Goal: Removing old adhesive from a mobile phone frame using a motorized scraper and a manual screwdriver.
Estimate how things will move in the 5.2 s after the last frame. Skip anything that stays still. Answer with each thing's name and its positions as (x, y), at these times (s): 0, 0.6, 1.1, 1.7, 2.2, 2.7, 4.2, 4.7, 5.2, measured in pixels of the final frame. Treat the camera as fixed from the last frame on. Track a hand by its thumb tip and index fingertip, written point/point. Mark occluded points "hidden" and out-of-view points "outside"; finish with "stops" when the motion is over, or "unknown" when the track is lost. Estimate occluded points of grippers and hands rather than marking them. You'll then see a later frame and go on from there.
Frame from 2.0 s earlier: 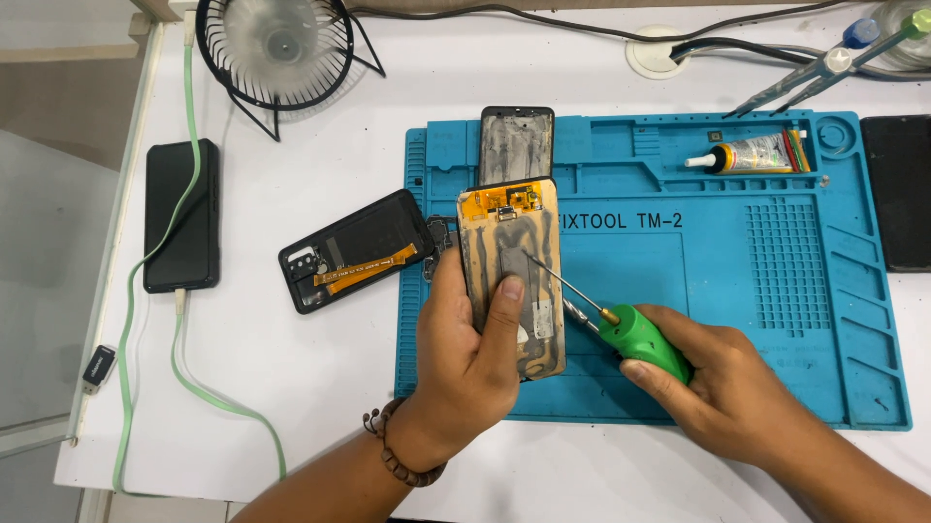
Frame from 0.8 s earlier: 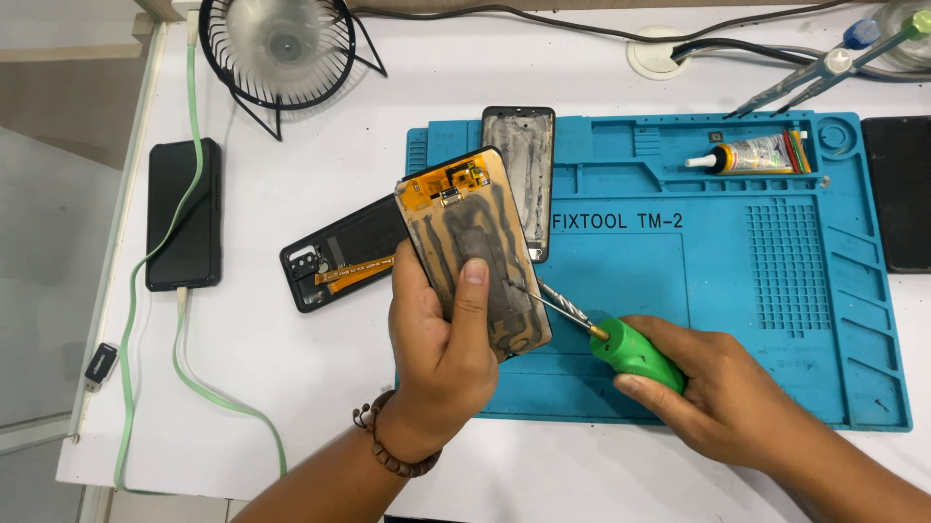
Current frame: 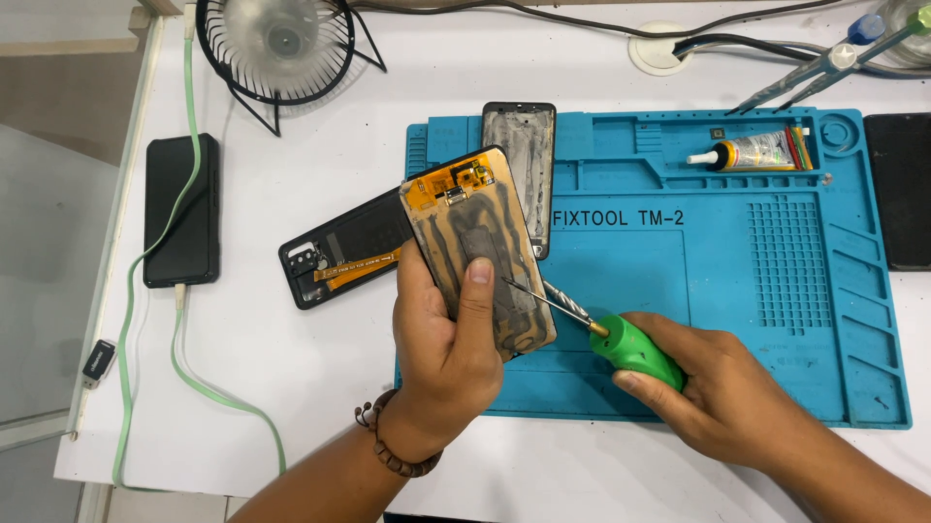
phone display panel with orange flex circuit: (477, 256) (478, 256) (481, 257) (454, 241) (436, 236) (452, 206) (440, 214) (432, 212) (446, 216)
green motorized scraper: (637, 352) (636, 351) (637, 349) (635, 354) (640, 350) (645, 346) stops
left hand: (476, 261)/(470, 222) (477, 263)/(471, 219) (478, 261)/(478, 226) (450, 249)/(441, 206) (424, 239)/(417, 202) (485, 260)/(414, 177) (475, 265)/(407, 195) (469, 263)/(403, 197) (478, 267)/(413, 195)
right hand: (621, 381)/(611, 332) (621, 380)/(610, 332) (623, 378)/(614, 331) (621, 382)/(609, 336) (624, 378)/(613, 329) (630, 373)/(618, 326) (630, 366)/(617, 318) stops

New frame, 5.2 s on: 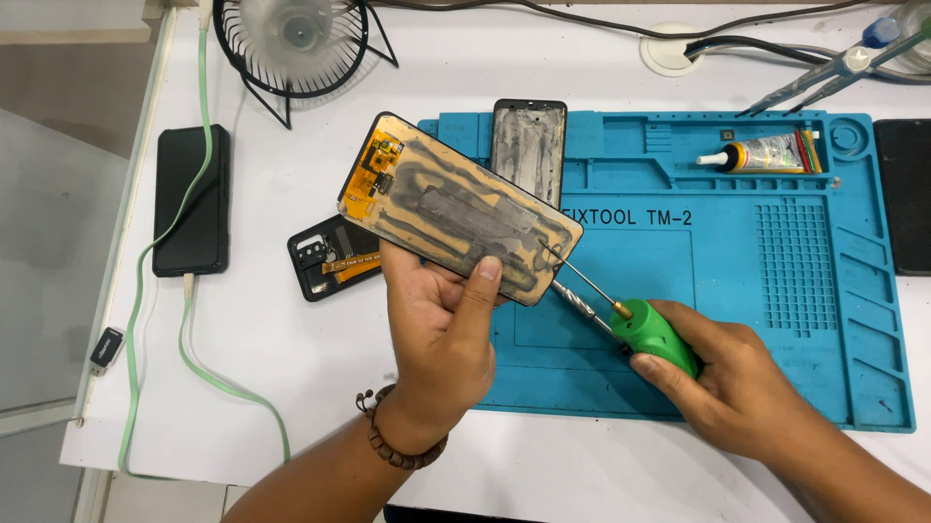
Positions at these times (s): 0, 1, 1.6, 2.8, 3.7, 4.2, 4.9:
phone display panel with orange flex circuit: (460, 209) (467, 206) (526, 236) (616, 287) (666, 153) (665, 153) (672, 146)
green motorized scraper: (655, 338) (642, 354) (690, 329) (776, 294) (864, 313) (798, 333) (661, 522)
left hand: (491, 261)/(427, 188) (489, 264)/(436, 188) (543, 275)/(528, 214) (551, 270)/(546, 225) (699, 69)/(699, 61) (694, 85)/(681, 70) (696, 410)/(698, 463)
right hand: (638, 362)/(624, 318) (626, 382)/(614, 336) (677, 351)/(656, 317) (710, 314)/(735, 262) (874, 305)/(817, 261) (821, 325)/(739, 284) (701, 380)/(703, 374)

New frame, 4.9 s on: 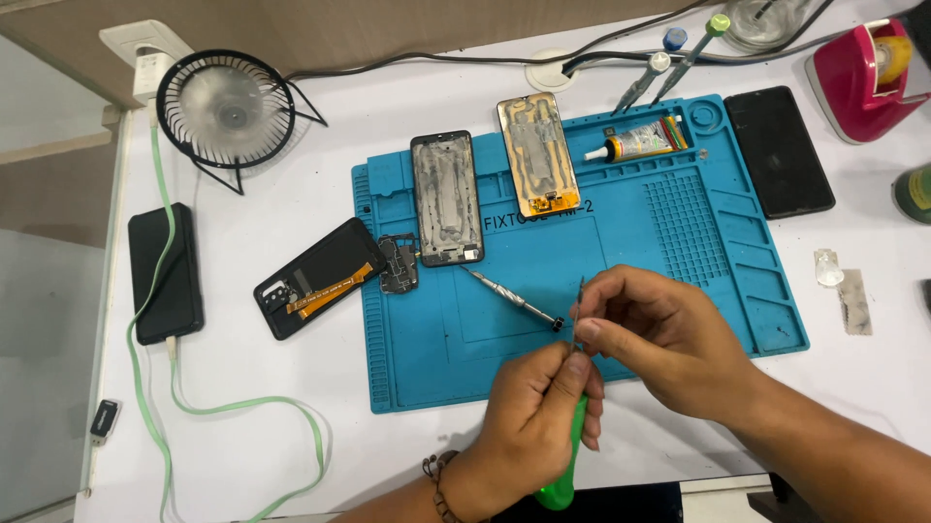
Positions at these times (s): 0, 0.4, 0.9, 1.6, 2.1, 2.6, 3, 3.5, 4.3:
green motorized scraper: (569, 450) (562, 461) (553, 466) (553, 465) (552, 468) (552, 473) (554, 475) (551, 476) (527, 432)
left hand: (584, 355)/(597, 398) (584, 375)/(589, 427) (578, 390)/(580, 440) (575, 388)/(580, 441) (572, 390)/(576, 444) (575, 396)/(577, 447) (575, 398)/(578, 451) (567, 397)/(574, 450) (521, 341)/(549, 373)
right hand: (582, 329)/(583, 324) (583, 331)/(589, 337) (582, 331)/(581, 331) (569, 345)/(574, 349) (569, 334)/(575, 340) (574, 329)/(573, 333) (573, 328)/(572, 333) (810, 243)/(782, 263) unknown

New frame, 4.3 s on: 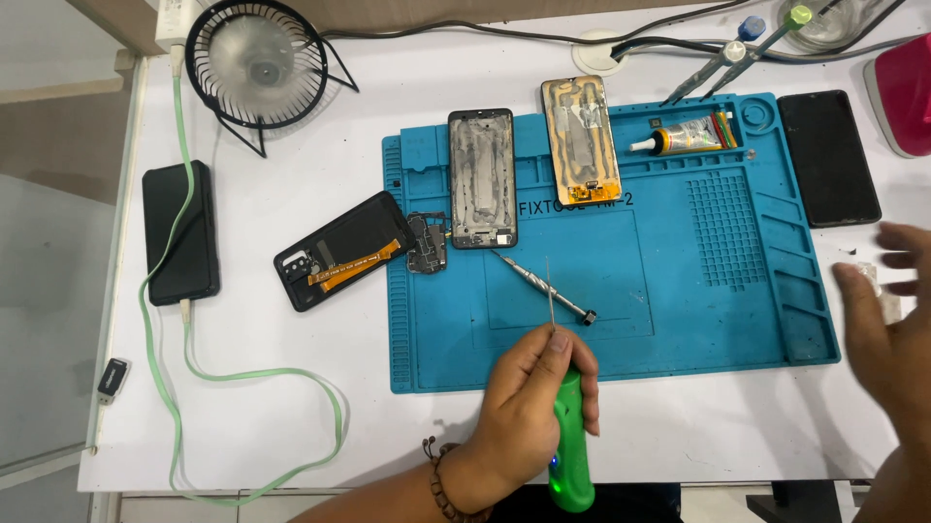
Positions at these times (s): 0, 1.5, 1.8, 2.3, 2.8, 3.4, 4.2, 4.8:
green motorized scraper: (569, 430) (670, 249) (660, 258) (618, 278) (613, 288) (618, 284) (618, 281) (610, 287)
black phone frame with gray interior: (483, 179) (490, 167) (464, 185) (430, 205) (430, 217) (436, 221) (450, 229) (456, 231)
left hand: (567, 337)/(593, 372) (496, 169)/(469, 143) (467, 196)/(435, 159) (439, 237)/(391, 190) (439, 241)/(396, 203) (442, 242)/(405, 210) (455, 249)/(415, 212) (461, 252)/(422, 214)

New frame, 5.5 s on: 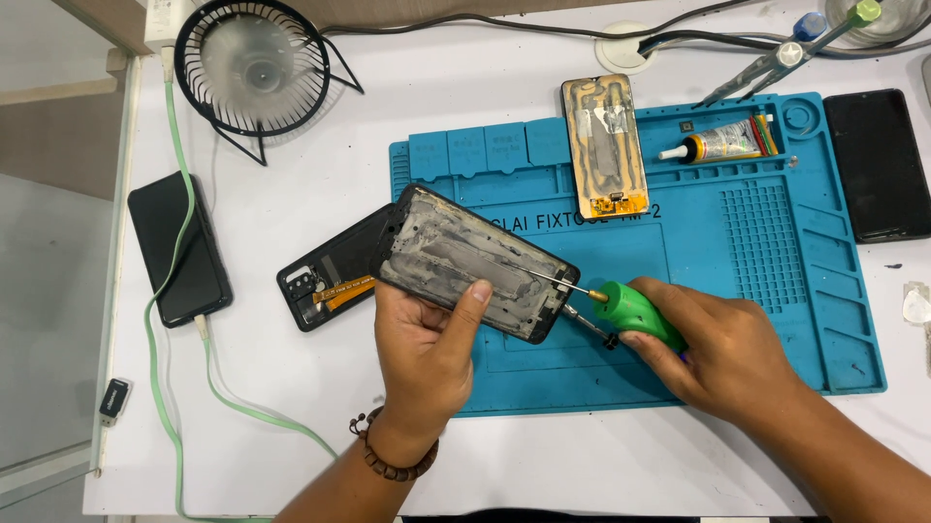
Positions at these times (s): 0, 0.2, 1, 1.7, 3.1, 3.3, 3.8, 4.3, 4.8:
black phone frame with gray interior: (476, 263) (480, 266) (481, 266) (487, 270) (500, 281) (505, 286) (516, 305) (518, 330) (523, 341)
left hand: (482, 288)/(442, 249) (484, 290)/(446, 251) (484, 289)/(450, 250) (492, 294)/(456, 254) (506, 303)/(471, 253) (510, 308)/(476, 260) (522, 320)/(495, 267) (515, 317)/(513, 287) (520, 325)/(515, 316)

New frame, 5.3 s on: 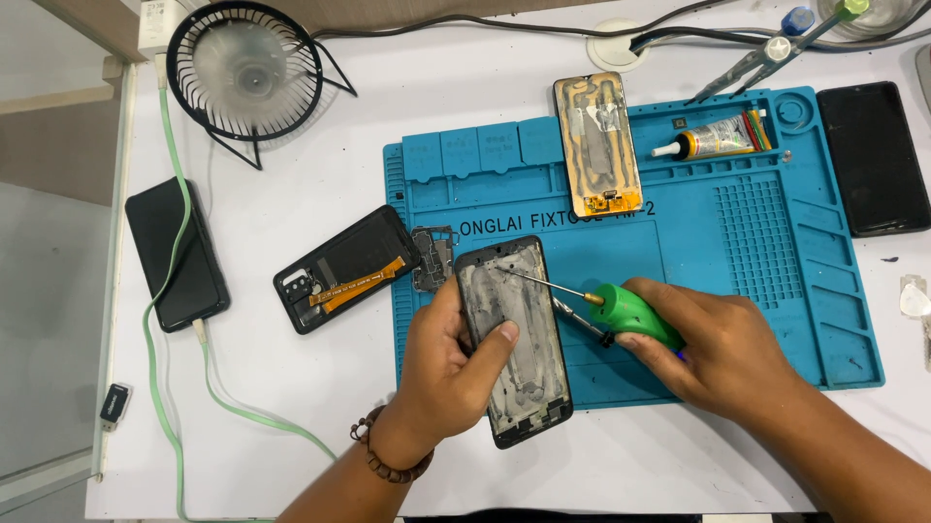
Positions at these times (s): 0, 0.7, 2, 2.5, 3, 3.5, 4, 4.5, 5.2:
green motorized scraper: (636, 317) (639, 310) (628, 326) (635, 322) (633, 318) (632, 315) (633, 309) (640, 304) (688, 303)
black phone frame with gray interior: (515, 341) (510, 348) (449, 280) (435, 276) (463, 287) (494, 300) (516, 313) (519, 326) (502, 366)
left hand: (513, 325)/(508, 317) (510, 330)/(507, 317) (444, 295)/(415, 262) (424, 288)/(390, 248) (458, 301)/(431, 268) (489, 313)/(470, 280) (511, 321)/(501, 302) (517, 324)/(512, 305) (505, 346)/(510, 328)
right hand: (625, 342)/(626, 292) (633, 337)/(635, 283) (620, 352)/(619, 302) (625, 345)/(627, 297) (623, 342)/(629, 293) (623, 340)/(631, 290) (625, 334)/(631, 286) (628, 330)/(634, 283) (674, 330)/(674, 278)

